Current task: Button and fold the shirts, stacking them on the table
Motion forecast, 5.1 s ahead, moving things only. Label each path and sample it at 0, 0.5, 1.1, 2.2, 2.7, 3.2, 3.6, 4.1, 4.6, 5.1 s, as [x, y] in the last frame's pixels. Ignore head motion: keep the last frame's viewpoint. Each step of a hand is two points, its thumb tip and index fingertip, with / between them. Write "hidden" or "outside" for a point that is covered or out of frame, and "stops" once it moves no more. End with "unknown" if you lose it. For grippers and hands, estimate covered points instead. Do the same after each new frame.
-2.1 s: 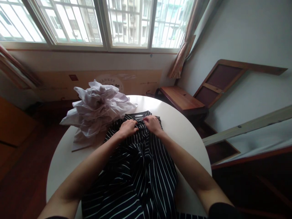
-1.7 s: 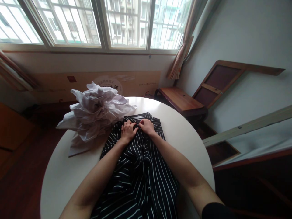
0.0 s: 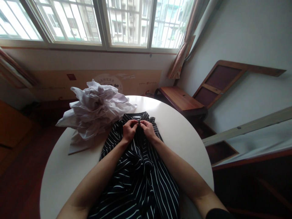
black shirt with white stripes: [137, 168] [137, 169] [137, 175] [140, 173] [140, 172] [139, 173] [139, 172] [139, 172] [139, 175] [140, 176]
left hand: [138, 124]/[138, 123] [132, 120]/[131, 120] [143, 144]/[137, 144] [136, 134]/[137, 132] [137, 134]/[138, 132] [138, 128]/[139, 128] [139, 128]/[140, 127] [136, 127]/[135, 127] [136, 134]/[136, 130] [137, 143]/[132, 142]
right hand: [139, 123]/[138, 124] [149, 116]/[147, 118] [148, 147]/[151, 146] [140, 131]/[138, 131] [139, 132]/[138, 133] [140, 129]/[140, 130] [141, 127]/[140, 129] [144, 124]/[143, 127] [143, 139]/[142, 135] [153, 139]/[155, 141]

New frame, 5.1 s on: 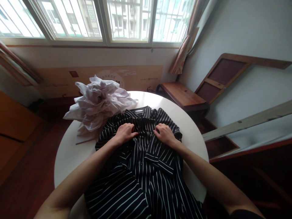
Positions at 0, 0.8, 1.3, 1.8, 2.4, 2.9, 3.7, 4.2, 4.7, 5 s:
black shirt with white stripes: [141, 163] [141, 162] [141, 161] [141, 161] [140, 160] [140, 162] [144, 160] [146, 158] [145, 157] [145, 154]
left hand: [138, 134]/[133, 133] [141, 126]/[141, 126] [142, 127]/[142, 127] [142, 127]/[142, 127] [145, 131]/[145, 127] [136, 124]/[135, 122] [135, 145]/[134, 130] [129, 133]/[133, 125] [141, 130]/[141, 130] [140, 129]/[141, 129]
right hand: [153, 131]/[155, 132] [142, 128]/[142, 129] [144, 128]/[143, 129] [144, 128]/[143, 128] [144, 126]/[144, 129] [150, 121]/[151, 125] [162, 129]/[158, 128] [177, 119]/[175, 118] [145, 128]/[143, 129] [144, 130]/[142, 129]

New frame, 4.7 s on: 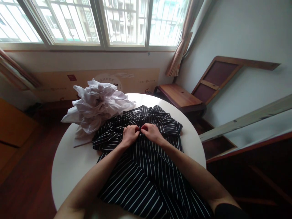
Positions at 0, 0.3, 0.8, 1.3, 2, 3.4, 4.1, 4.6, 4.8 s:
black shirt with white stripes: [144, 158] [143, 155] [143, 154] [143, 156] [144, 158] [143, 157] [143, 150] [143, 146] [143, 146]
left hand: [139, 131]/[139, 131] [138, 130]/[139, 130] [141, 130]/[141, 131] [134, 126]/[135, 125] [140, 136]/[139, 136] [139, 135]/[139, 135] [129, 129]/[128, 124] [133, 135]/[137, 133] [131, 137]/[137, 132]
right hand: [143, 129]/[141, 130] [142, 131]/[140, 131] [142, 129]/[141, 130] [145, 124]/[145, 127] [144, 125]/[146, 124] [139, 136]/[137, 137] [151, 118]/[151, 121] [141, 128]/[143, 122] [140, 135]/[139, 131]

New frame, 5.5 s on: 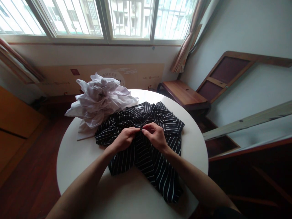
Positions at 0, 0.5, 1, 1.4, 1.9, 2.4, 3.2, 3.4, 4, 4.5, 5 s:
left hand: [136, 134]/[143, 132] [134, 135]/[137, 128] [137, 131]/[138, 133] [140, 133]/[143, 132] [128, 122]/[127, 122] [129, 126]/[130, 124] [143, 133]/[144, 130] [143, 135]/[144, 130] [141, 133]/[143, 134] [124, 124]/[124, 122] [138, 136]/[134, 123]
right hand: [143, 130]/[143, 129] [142, 131]/[142, 131] [142, 132]/[140, 133] [142, 130]/[142, 131] [160, 119]/[159, 122] [162, 115]/[163, 118] [148, 129]/[146, 128] [145, 130]/[145, 130] [143, 131]/[142, 133] [161, 122]/[160, 125] [155, 130]/[157, 122]

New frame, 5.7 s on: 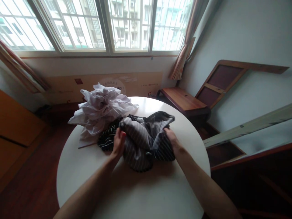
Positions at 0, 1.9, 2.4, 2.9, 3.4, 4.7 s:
black shirt with white stripes: [141, 140] [103, 107] [104, 110] stops
left hand: [124, 135]/[124, 127] [96, 108]/[93, 102] [73, 105]/[69, 101] [124, 179]/[130, 150] [126, 179]/[132, 152] [115, 105]/[112, 103]
right hand: [163, 128]/[159, 129] [116, 107]/[117, 102] [144, 112]/[144, 109] [156, 178]/[145, 150] unknown

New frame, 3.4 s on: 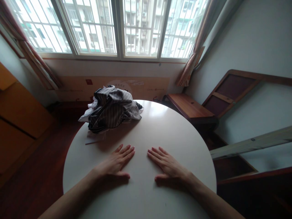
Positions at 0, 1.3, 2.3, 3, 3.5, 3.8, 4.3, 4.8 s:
black shirt with white stripes: [113, 109] [114, 108] [142, 158] [139, 162] [139, 158] [139, 159] [143, 137] [140, 138]
left hand: [129, 179]/[136, 153] [124, 106]/[121, 104] [137, 141]/[138, 135] [117, 133]/[118, 136] [134, 128]/[134, 120] [132, 134]/[135, 132] [137, 106]/[136, 100] [156, 157]/[155, 150]

